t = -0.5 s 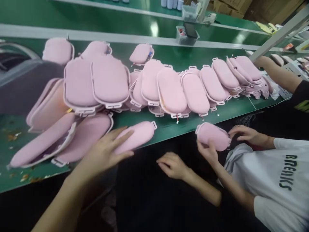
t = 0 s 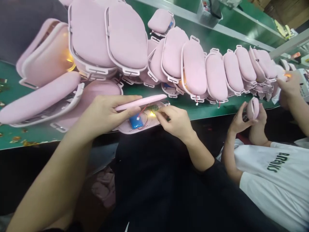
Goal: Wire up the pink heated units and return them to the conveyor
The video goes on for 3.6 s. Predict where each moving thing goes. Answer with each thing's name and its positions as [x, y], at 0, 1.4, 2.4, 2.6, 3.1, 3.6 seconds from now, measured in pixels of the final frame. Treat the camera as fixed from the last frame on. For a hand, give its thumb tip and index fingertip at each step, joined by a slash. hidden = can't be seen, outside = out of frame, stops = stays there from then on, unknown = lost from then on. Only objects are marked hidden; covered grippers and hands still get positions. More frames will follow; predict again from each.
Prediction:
pink oval heated unit: [142, 113] [133, 110] [138, 113] [140, 113] stops
left hand: [141, 108]/[139, 99] [135, 103]/[141, 99] [142, 111]/[141, 103] [142, 111]/[142, 102] [140, 109]/[142, 100] [144, 117]/[139, 104]
right hand: [157, 113]/[157, 116] [154, 107]/[148, 108] [139, 117]/[143, 121] [143, 120]/[146, 121] [157, 106]/[154, 109] [156, 106]/[153, 107]

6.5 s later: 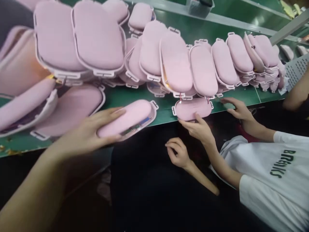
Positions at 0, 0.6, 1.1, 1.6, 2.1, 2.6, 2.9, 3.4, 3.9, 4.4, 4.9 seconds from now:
pink oval heated unit: [127, 120] [121, 117] [119, 117] [118, 113] [117, 105] [110, 99] [108, 99] [111, 105] [113, 104] [117, 103] [114, 104]
left hand: [124, 135]/[127, 113] [105, 114]/[121, 101] [107, 110]/[122, 103] [104, 109]/[115, 98] [83, 93]/[108, 92] [66, 80]/[94, 85] [70, 89]/[95, 86] [78, 100]/[100, 96] [83, 103]/[100, 97] [96, 107]/[104, 98] [94, 108]/[103, 100]

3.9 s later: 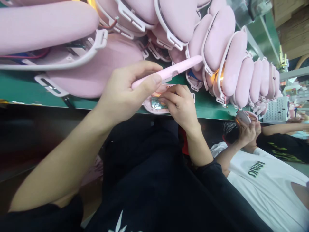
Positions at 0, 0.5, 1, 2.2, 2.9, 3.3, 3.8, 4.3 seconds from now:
pink oval heated unit: [167, 84] [169, 84] [167, 85] [168, 82] [174, 86] [171, 88] [167, 87] [167, 86]
left hand: [163, 76]/[166, 73] [165, 83]/[165, 74] [163, 84]/[165, 76] [160, 84]/[164, 73] [164, 95]/[166, 75] [166, 96]/[167, 75] [163, 87]/[167, 74] [161, 86]/[167, 74]
right hand: [160, 97]/[157, 98] [160, 95]/[158, 98] [161, 95]/[157, 98] [163, 101]/[160, 101] [159, 119]/[155, 111] [171, 100]/[169, 99] [170, 95]/[165, 96] [160, 97]/[152, 100]

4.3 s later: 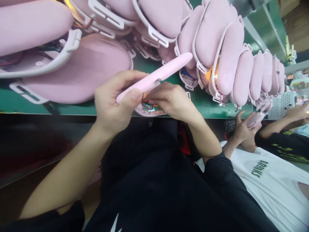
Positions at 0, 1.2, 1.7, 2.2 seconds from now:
pink oval heated unit: [154, 87] [159, 86] [161, 88] [162, 92]
left hand: [141, 88]/[152, 74] [145, 90]/[151, 74] [148, 93]/[150, 78] [154, 104]/[154, 83]
right hand: [151, 99]/[142, 101] [152, 99]/[152, 101] [159, 110]/[148, 102] [159, 111]/[148, 105]

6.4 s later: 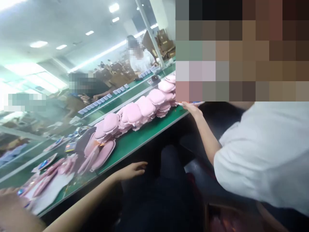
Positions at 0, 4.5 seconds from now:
left hand: [147, 169]/[147, 165] [122, 143]/[121, 133]

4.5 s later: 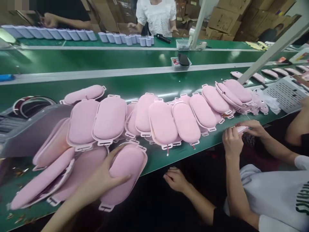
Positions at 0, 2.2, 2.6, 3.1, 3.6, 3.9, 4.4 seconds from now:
pink oval heated unit: [124, 174] [109, 170] stops
pink oval heated unit: hidden [146, 172] [147, 165] [150, 164] [147, 165] [146, 165] [145, 163]
left hand: [131, 167]/[125, 143] [141, 172]/[142, 157] unknown
right hand: [165, 176]/[164, 178] [156, 165]/[163, 151] [164, 160]/[171, 148] [165, 153]/[165, 154] [164, 157]/[167, 158] [159, 162]/[163, 162] [161, 160]/[160, 160]

